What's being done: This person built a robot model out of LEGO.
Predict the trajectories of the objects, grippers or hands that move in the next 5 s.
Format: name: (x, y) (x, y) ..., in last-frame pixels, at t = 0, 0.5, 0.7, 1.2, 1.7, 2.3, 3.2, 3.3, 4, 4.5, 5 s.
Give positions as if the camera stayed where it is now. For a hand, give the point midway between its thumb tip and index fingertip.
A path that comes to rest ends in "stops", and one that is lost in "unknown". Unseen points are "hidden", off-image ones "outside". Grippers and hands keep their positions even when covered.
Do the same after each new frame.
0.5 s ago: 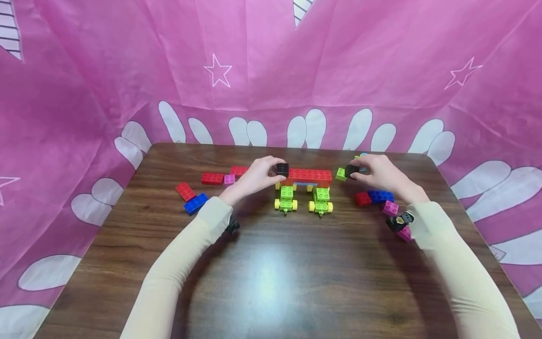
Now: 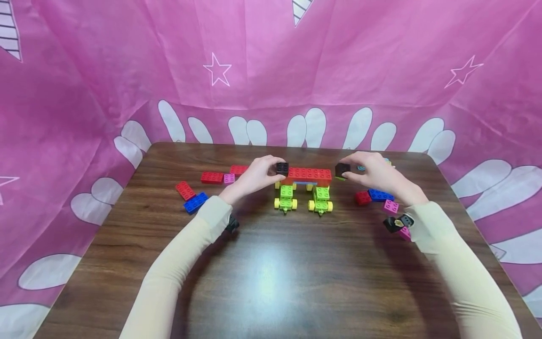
black square brick: (342, 169) (335, 172) stops
right hand: (349, 170) (341, 171) stops

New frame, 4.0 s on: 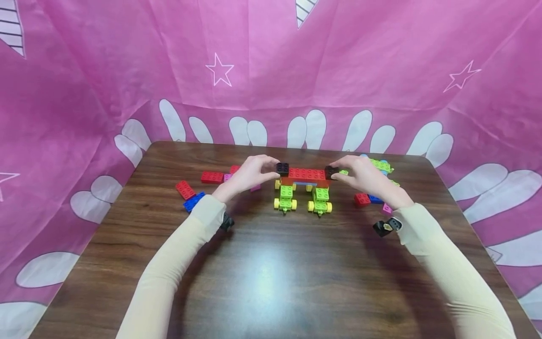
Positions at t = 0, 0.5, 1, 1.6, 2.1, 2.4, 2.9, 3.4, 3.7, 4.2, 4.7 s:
left hand: (285, 169) (285, 169) (285, 169) (285, 170) (285, 169) (285, 170) (284, 170) (283, 169) (278, 171) (269, 175) (254, 181)

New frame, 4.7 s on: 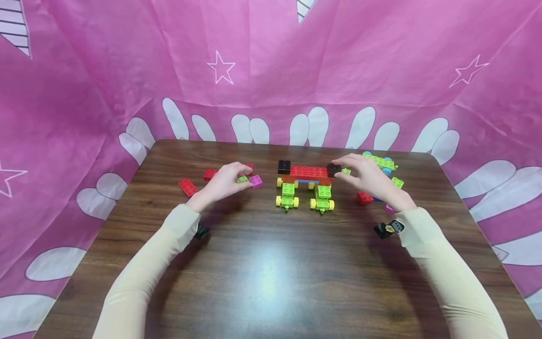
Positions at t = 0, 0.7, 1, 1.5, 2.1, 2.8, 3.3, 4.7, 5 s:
lime green square brick: (242, 179) (244, 181) (244, 183) (244, 186) (242, 189) (241, 192) (241, 192) (265, 156) (282, 151)
left hand: (256, 179) (252, 184) (252, 187) (250, 186) (247, 189) (245, 192) (243, 193) (267, 156) (286, 152)

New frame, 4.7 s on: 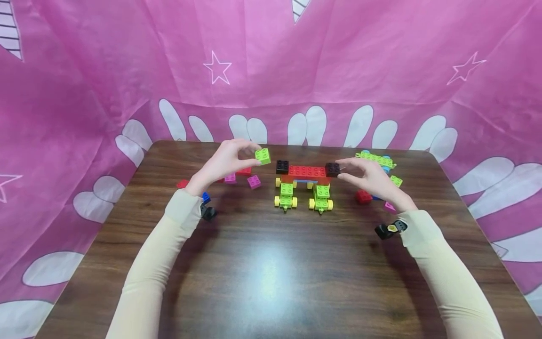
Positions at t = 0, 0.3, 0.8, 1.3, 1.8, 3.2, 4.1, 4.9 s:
lime green square brick: (263, 156) (280, 152) (301, 157) (304, 165) (302, 167) (301, 167) stops
left hand: (265, 157) (284, 152) (306, 157) (309, 165) (307, 166) (309, 167) (309, 168) (302, 168)

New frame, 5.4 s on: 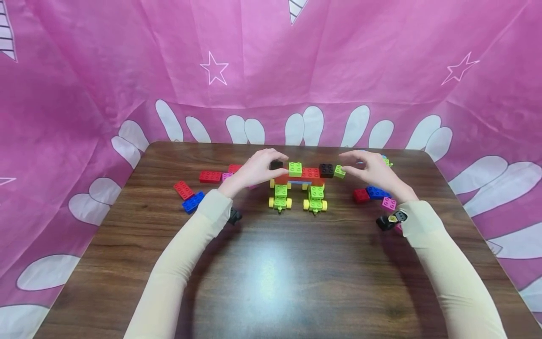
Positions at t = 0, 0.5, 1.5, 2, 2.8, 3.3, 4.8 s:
lime green square brick: (340, 171) (340, 171) (340, 177) (340, 177) (343, 156) (323, 157) (307, 169)
left hand: (293, 166) (283, 166) (278, 166) stops
right hand: (348, 164) (350, 166) (349, 178) (348, 177) (351, 156) (332, 157) (311, 168)

